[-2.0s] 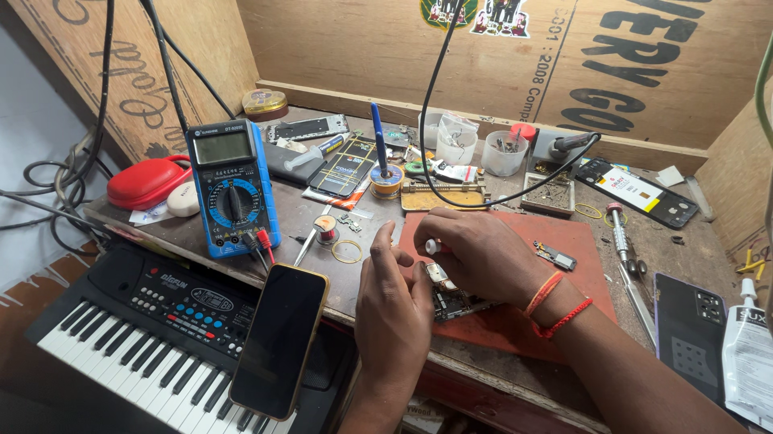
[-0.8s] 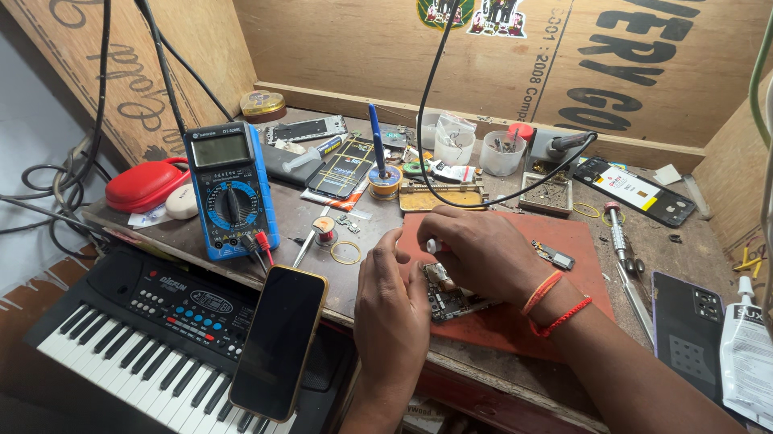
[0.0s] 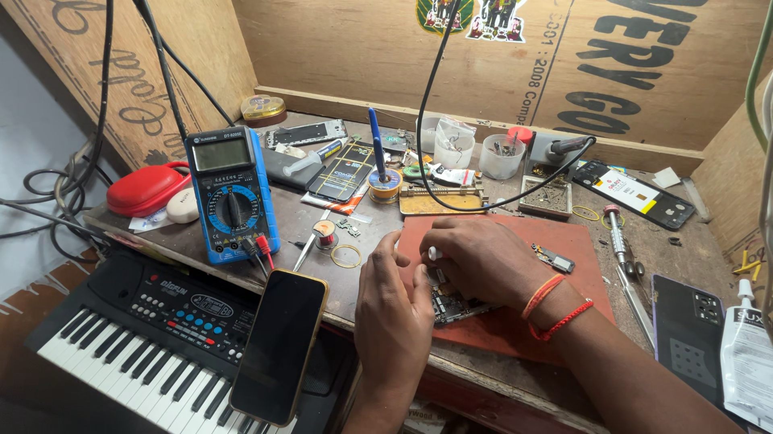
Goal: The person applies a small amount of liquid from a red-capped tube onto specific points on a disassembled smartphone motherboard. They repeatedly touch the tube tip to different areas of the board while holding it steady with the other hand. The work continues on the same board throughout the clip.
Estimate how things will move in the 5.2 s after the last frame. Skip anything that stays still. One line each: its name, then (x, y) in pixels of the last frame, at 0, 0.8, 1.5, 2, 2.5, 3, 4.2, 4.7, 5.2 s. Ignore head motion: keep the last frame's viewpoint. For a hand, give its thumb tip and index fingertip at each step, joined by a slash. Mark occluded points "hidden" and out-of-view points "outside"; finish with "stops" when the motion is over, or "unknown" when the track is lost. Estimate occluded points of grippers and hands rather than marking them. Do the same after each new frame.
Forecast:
left hand: (422, 270)/(394, 231) (423, 268)/(390, 229) (423, 269)/(389, 230) (424, 270)/(390, 230) (424, 270)/(390, 232) (424, 270)/(390, 231) (424, 270)/(390, 230) (398, 274)/(391, 238) (406, 282)/(398, 243)

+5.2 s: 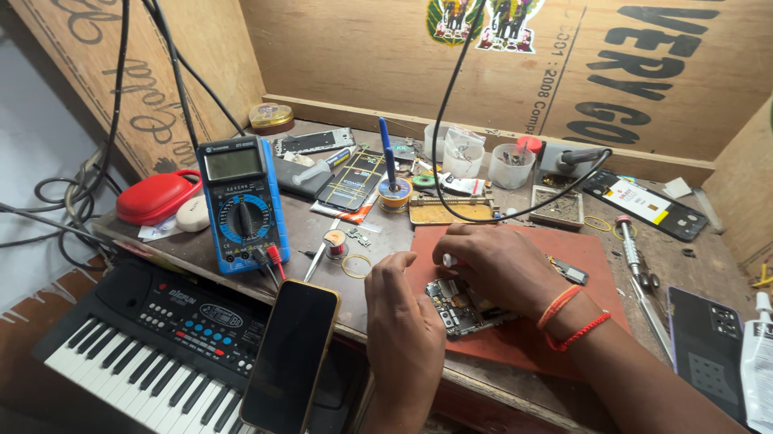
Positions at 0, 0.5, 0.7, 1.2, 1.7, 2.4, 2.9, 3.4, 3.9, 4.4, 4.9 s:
small red screwdriver with white cap: (452, 259) (451, 262) (456, 263) (455, 264) (449, 275) (449, 275) (446, 278) stops
right hand: (450, 268)/(445, 261) (457, 271)/(444, 262) (457, 272)/(447, 265) (459, 272)/(447, 263) (451, 288)/(440, 275) (456, 286)/(441, 273) (449, 289)/(438, 274) (450, 288)/(440, 272) (452, 287)/(441, 272) (443, 287)/(437, 270) (447, 291)/(438, 278)

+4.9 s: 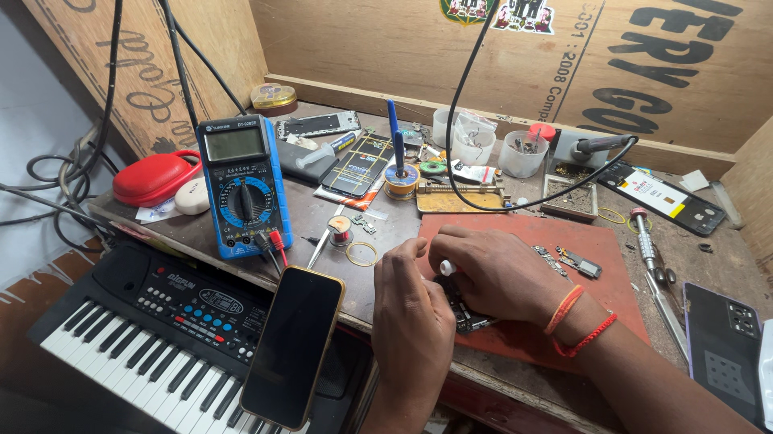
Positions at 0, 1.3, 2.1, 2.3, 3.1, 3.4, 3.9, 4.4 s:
small red screwdriver with white cap: (448, 268) (456, 268) (450, 266) (449, 265) (453, 249) (470, 227) (482, 203) (465, 217)
left hand: (424, 277)/(420, 240) (425, 278)/(419, 238) (425, 277)/(419, 239) (426, 276)/(420, 239) (429, 279)/(421, 238) (426, 281)/(416, 239) (485, 299)/(421, 238) (488, 298)/(426, 234)
right hand: (452, 282)/(443, 268) (456, 281)/(448, 267) (451, 280)/(447, 271) (448, 279)/(445, 268) (455, 273)/(445, 254) (463, 235)/(450, 204) (475, 209)/(495, 173) (457, 225)/(485, 190)

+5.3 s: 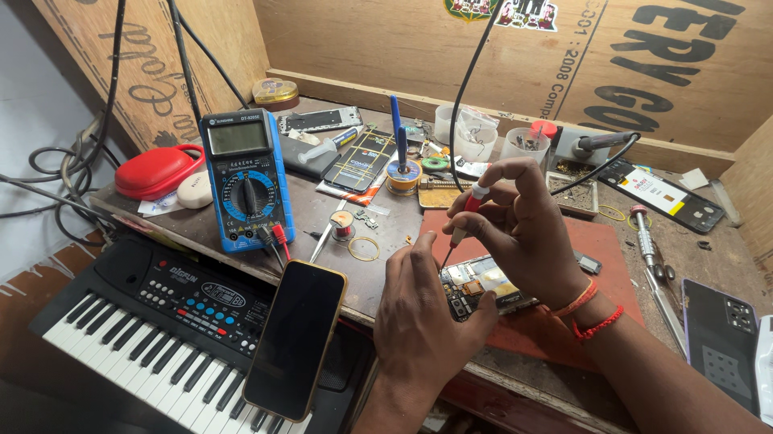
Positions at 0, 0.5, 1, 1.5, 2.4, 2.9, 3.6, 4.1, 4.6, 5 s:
small red screwdriver with white cap: (469, 211) (470, 210) (470, 210) (470, 210) (468, 211) (456, 214) stops
right hand: (459, 220)/(485, 184) (460, 218)/(485, 184) (461, 218)/(487, 183) (460, 219)/(486, 183) (457, 221)/(484, 186) (457, 222)/(463, 183) (457, 222)/(460, 189) (461, 228)/(465, 199) stops

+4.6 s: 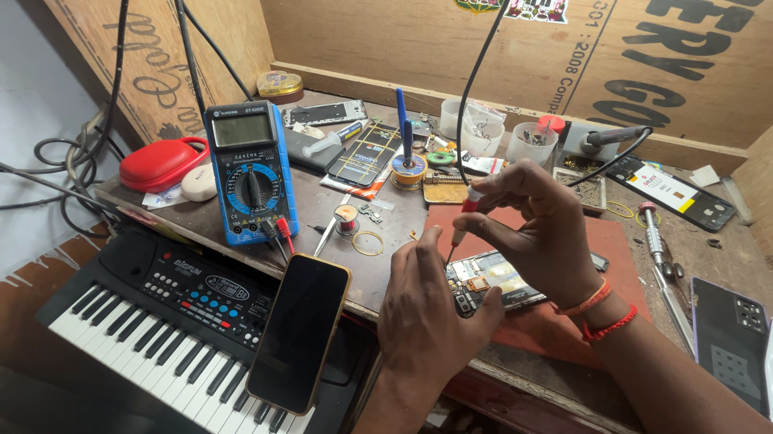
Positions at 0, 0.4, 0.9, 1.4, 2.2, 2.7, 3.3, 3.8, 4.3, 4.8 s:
small red screwdriver with white cap: (466, 215) (462, 212) (460, 212) (450, 213) (604, 212) (634, 268) (625, 281) (587, 277) (488, 261) (485, 264)
left hand: (493, 292)/(433, 226) (493, 291)/(433, 225) (495, 291)/(436, 225) (494, 292)/(434, 223) (498, 305)/(434, 225) (500, 303)/(438, 222) (503, 306)/(441, 225) (504, 303)/(441, 223) (441, 281)/(437, 237) (441, 275)/(432, 233)
right hand: (463, 222)/(475, 189) (460, 223)/(471, 189) (461, 230)/(469, 194) (451, 226)/(463, 200) (599, 213)/(579, 207) (601, 290)/(603, 285) (599, 300)/(603, 292) (575, 292)/(584, 285) (475, 276)/(477, 264) (475, 280)/(472, 268)

